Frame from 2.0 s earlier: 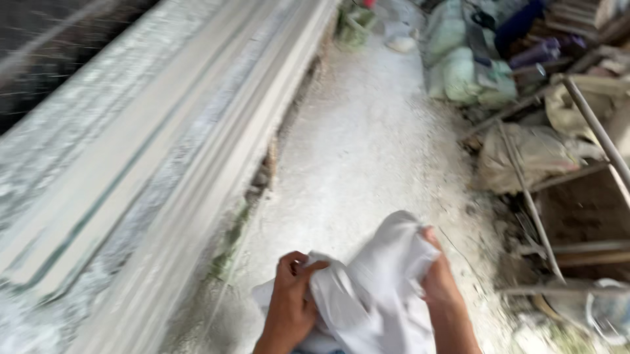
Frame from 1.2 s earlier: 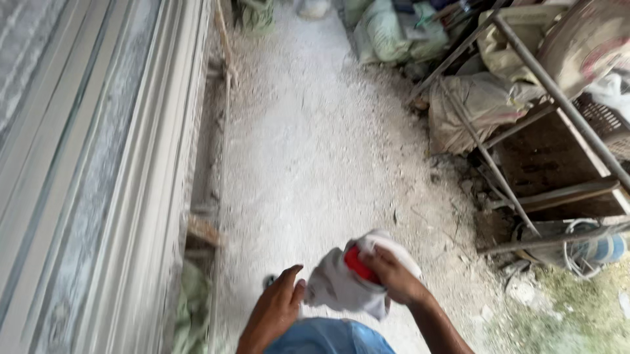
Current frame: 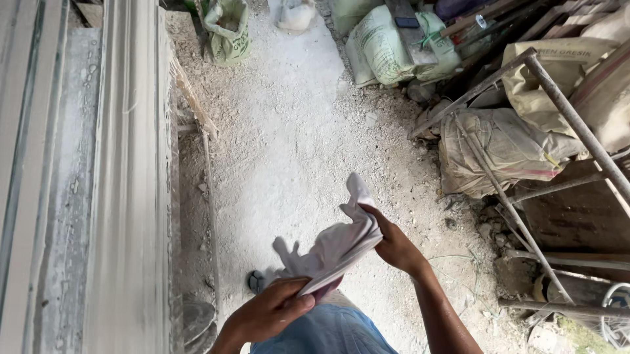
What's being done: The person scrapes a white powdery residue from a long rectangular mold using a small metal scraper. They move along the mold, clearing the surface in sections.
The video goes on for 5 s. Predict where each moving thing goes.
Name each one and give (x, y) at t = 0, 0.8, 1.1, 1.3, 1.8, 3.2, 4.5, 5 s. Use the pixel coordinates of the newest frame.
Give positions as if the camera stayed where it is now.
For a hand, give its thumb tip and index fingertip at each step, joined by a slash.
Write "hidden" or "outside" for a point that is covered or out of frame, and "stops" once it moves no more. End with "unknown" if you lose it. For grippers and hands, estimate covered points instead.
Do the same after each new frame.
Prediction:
white cloth: (333, 248) (302, 198) (298, 214) (302, 224) (271, 220) (255, 313) outside outside
left hand: (304, 302)/(315, 315) (310, 159)/(329, 151) (280, 169)/(295, 161) (278, 174)/(292, 167) (257, 184)/(273, 176) (226, 283)/(207, 280) outside outside
right hand: (364, 241)/(358, 206) (280, 160)/(288, 131) (286, 200)/(284, 185) (286, 206)/(280, 197) (311, 233)/(298, 241) (269, 346)/(262, 347) outside outside

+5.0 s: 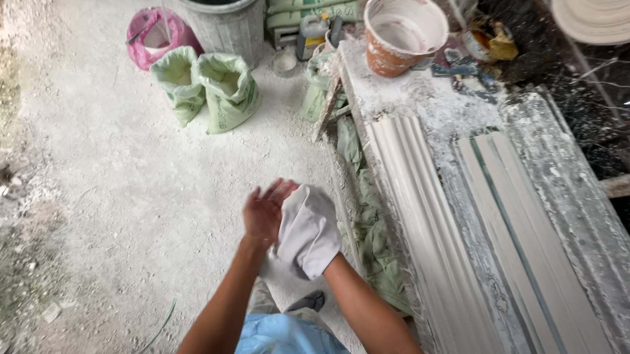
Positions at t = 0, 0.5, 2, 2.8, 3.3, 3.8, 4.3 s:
white cloth: (307, 231) (280, 194) (327, 102) outside hidden hidden hidden
left hand: (266, 191)/(286, 186) (286, 189)/(284, 187) (353, 170)/(371, 152) outside unknown
right hand: (279, 217)/(288, 198) (262, 164)/(274, 157) (392, 46)/(384, 26) outside (458, 305)/(451, 305) (458, 241)/(455, 234) (438, 221)/(431, 216)

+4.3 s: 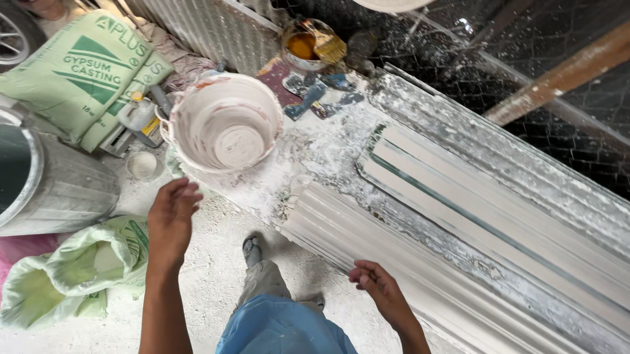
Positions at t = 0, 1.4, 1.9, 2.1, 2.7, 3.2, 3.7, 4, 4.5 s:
plaster-coated orange bucket: (225, 124) (163, 92) (140, 109) (136, 103) (147, 123) (137, 111) (138, 86) (121, 23) (166, 72)
small rectangular plastic tub: hidden (298, 152) (298, 152) (293, 157) (258, 141) (174, 134) (168, 111) (137, 45) (173, 83)
left hand: (190, 191)/(189, 178) (117, 125)/(126, 129) (122, 159)/(128, 163) (123, 154)/(129, 159) (148, 168)/(153, 171) (149, 165)/(154, 170) (148, 132)/(155, 136) (140, 71)/(146, 77) (181, 106)/(184, 111)
right hand: (363, 275)/(356, 263) (302, 183)/(304, 177) (297, 170)/(297, 167) (298, 169)/(297, 166) (254, 150)/(262, 148) (172, 156)/(175, 151) (186, 98)/(189, 98) (217, 133)/(216, 125) (241, 170)/(241, 168)

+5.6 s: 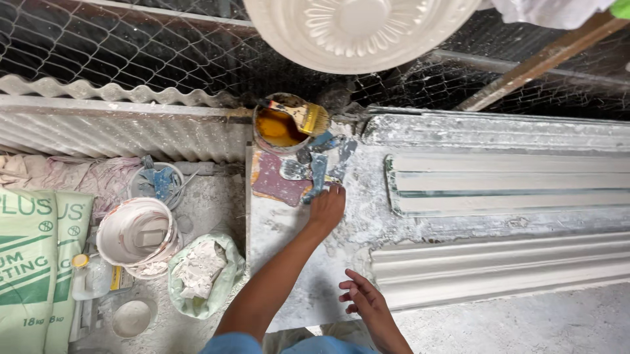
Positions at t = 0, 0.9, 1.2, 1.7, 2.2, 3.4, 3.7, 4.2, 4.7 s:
small metal scraper: (294, 170) (280, 194) (227, 226) (170, 320) (228, 312) (267, 291) (281, 293) (281, 288) (283, 287)
left hand: (335, 199)/(336, 192) (285, 211)/(283, 193) (216, 252)/(203, 257) (195, 322)/(198, 308) (240, 324)/(252, 320) (285, 323)/(265, 302) (291, 323)/(275, 295) (294, 322)/(282, 294) (287, 327)/(291, 292)
right hand: (352, 288)/(345, 274) (427, 279)/(416, 274) (423, 280)/(412, 275) (367, 285)/(357, 281) (312, 332)/(302, 328) (345, 268)/(334, 255) (303, 257)/(285, 254) (309, 263)/(304, 263) (311, 263)/(307, 262)

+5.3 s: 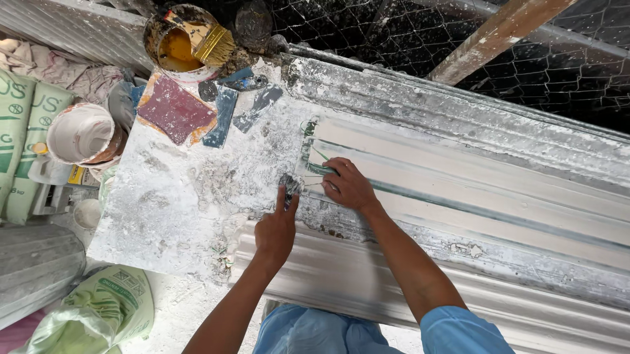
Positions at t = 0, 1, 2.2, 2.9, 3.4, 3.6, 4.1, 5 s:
small metal scraper: (287, 187) (287, 190) (287, 190) (291, 184) (289, 185) (290, 182) (292, 173) (293, 162)
left hand: (281, 226)/(292, 196) (283, 220)/(295, 195) (287, 217)/(295, 193) (285, 215)/(294, 193) (279, 218)/(295, 193) (278, 214)/(295, 192) (286, 204)/(297, 183) (286, 190)/(296, 170)

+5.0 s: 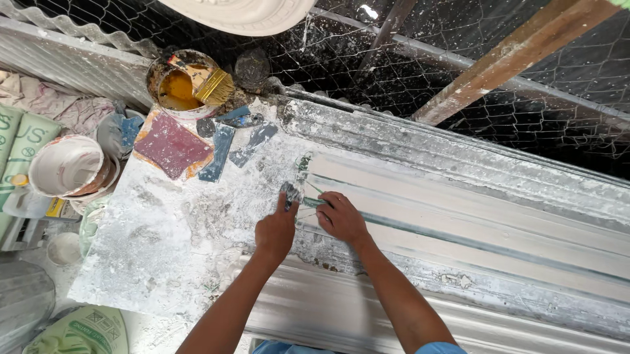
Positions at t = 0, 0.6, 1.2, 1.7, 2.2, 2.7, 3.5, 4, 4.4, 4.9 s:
small metal scraper: (289, 195) (288, 194) (290, 190) (287, 188) (287, 181) (288, 175) (292, 176) (307, 173) (298, 178) (308, 179)
left hand: (285, 223)/(293, 202) (283, 225)/(293, 201) (283, 220)/(295, 196) (285, 217)/(293, 193) (286, 209)/(293, 186) (285, 205)/(291, 184) (273, 186)/(303, 183) (283, 179)/(308, 186) (277, 180)/(308, 190) (278, 179)/(307, 188)
right hand: (320, 214)/(320, 210) (310, 170)/(319, 178) (322, 181)/(324, 184) (318, 180)/(320, 186) (315, 181)/(318, 188) (314, 183)/(317, 189) (400, 229)/(408, 212) (406, 232)/(415, 216) (402, 230)/(409, 214) (400, 227)/(407, 212)

